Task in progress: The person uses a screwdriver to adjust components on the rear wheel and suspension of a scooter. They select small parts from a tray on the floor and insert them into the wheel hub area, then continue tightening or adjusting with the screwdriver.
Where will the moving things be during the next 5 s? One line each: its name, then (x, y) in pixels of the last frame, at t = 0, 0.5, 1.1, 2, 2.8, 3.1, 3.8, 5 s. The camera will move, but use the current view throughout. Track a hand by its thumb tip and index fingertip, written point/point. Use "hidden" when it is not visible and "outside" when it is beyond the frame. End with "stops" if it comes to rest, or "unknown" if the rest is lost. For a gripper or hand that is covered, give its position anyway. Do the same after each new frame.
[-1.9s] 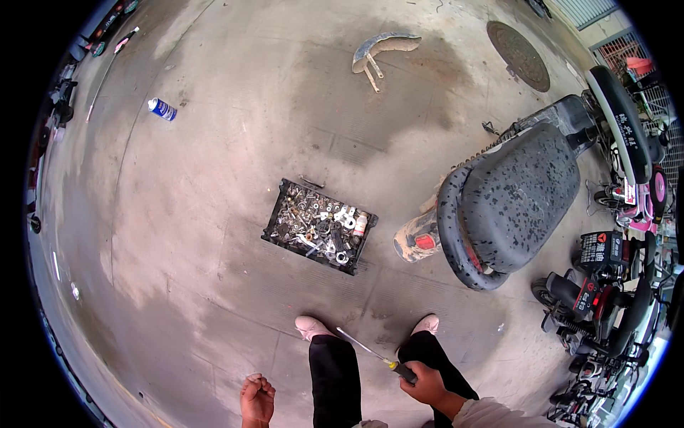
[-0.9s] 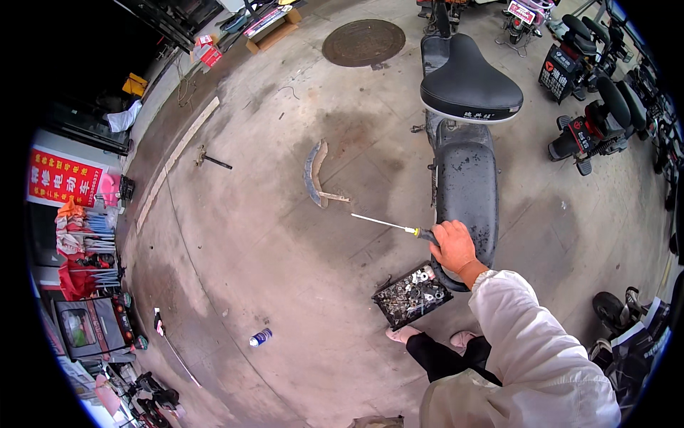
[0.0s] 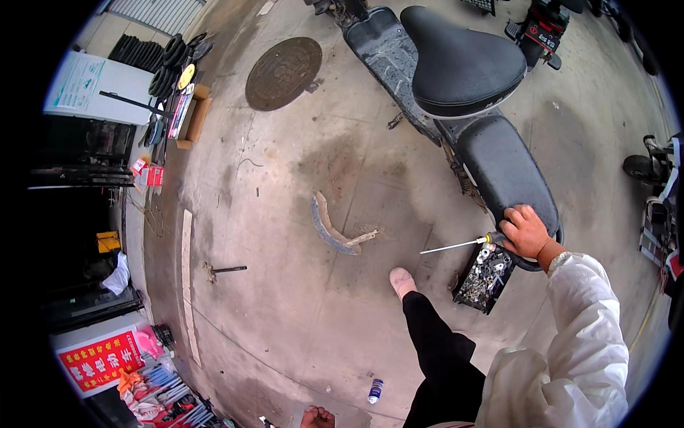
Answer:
screwdriver with gray and yellow handle: (483, 240) (484, 235) (323, 239) (350, 184) (401, 189) (412, 177) (410, 173) (417, 175)
small metal screw: hidden hidden hidden (373, 130) (429, 158) (441, 150) (445, 150) (447, 154)
left hand: (314, 409)/(314, 412) (247, 301)/(245, 300) (190, 196)/(191, 196) (373, 122)/(375, 129) (430, 155)/(431, 158) (442, 149)/(442, 151) (445, 148)/(449, 154) (459, 127)/(466, 117)
right hand: (508, 243)/(505, 224) (508, 246)/(506, 229) (311, 253)/(319, 257) (336, 200)/(353, 197) (389, 196)/(398, 197) (401, 185)/(401, 181) (397, 179)/(404, 178) (404, 181)/(411, 180)

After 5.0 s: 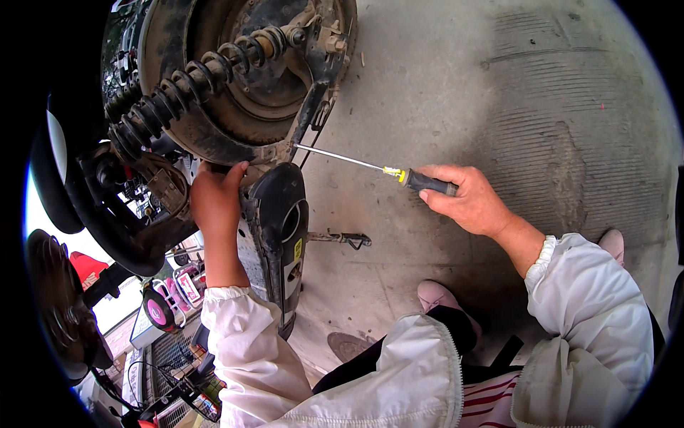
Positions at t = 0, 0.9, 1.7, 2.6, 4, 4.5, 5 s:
screwdriver with gray and yellow handle: (393, 172) (368, 178) (366, 179) (348, 192) (351, 191) (329, 201) (351, 190)
small metal screw: (293, 146) (278, 154) (276, 151) (271, 153) (271, 153) (267, 162) (273, 154)
left hand: (240, 165)/(223, 167) (248, 159)/(227, 165) (252, 153)/(228, 166) (251, 154)/(229, 168) (254, 152)/(231, 161) (250, 157)/(228, 167) (255, 153)/(232, 162)
right hand: (425, 195)/(415, 176) (400, 200)/(393, 180) (397, 202)/(389, 183) (381, 222)/(390, 198) (380, 207)/(380, 215) (352, 226)/(364, 241) (377, 211)/(387, 197)

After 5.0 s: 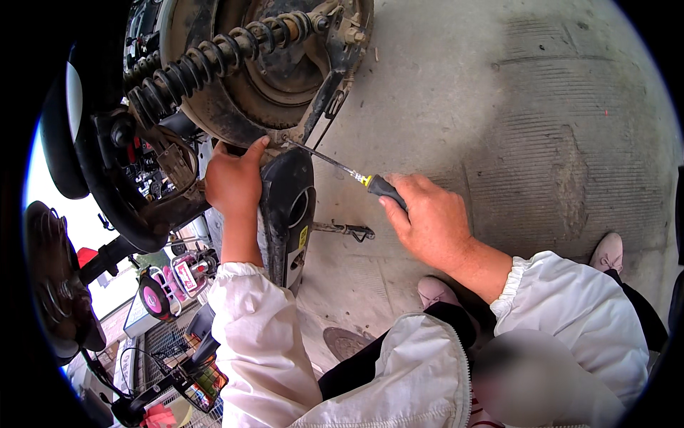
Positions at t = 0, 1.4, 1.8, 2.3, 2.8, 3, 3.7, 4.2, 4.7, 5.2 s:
right hand: (386, 200)/(396, 187) (389, 192)/(391, 194) (384, 197)/(386, 207) (384, 198)/(395, 197) (383, 207)/(394, 197) (386, 200)/(385, 204) (393, 202)/(408, 187) (404, 194)/(409, 172) (392, 180)/(391, 193) (383, 196)/(393, 203)

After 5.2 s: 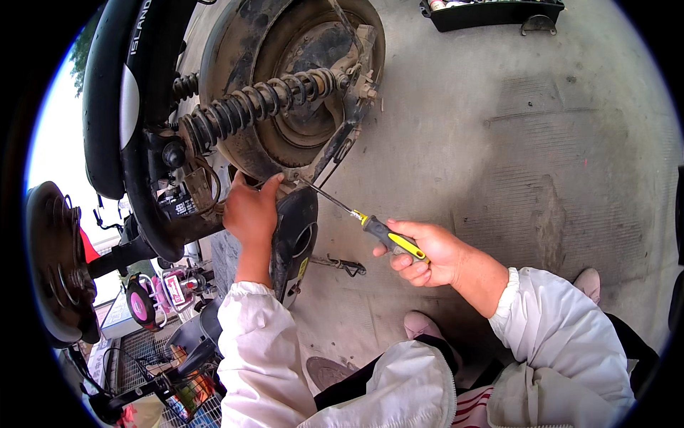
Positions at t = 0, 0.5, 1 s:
right hand: (382, 237)/(389, 243) (386, 227)/(379, 250) (380, 226)/(376, 251)

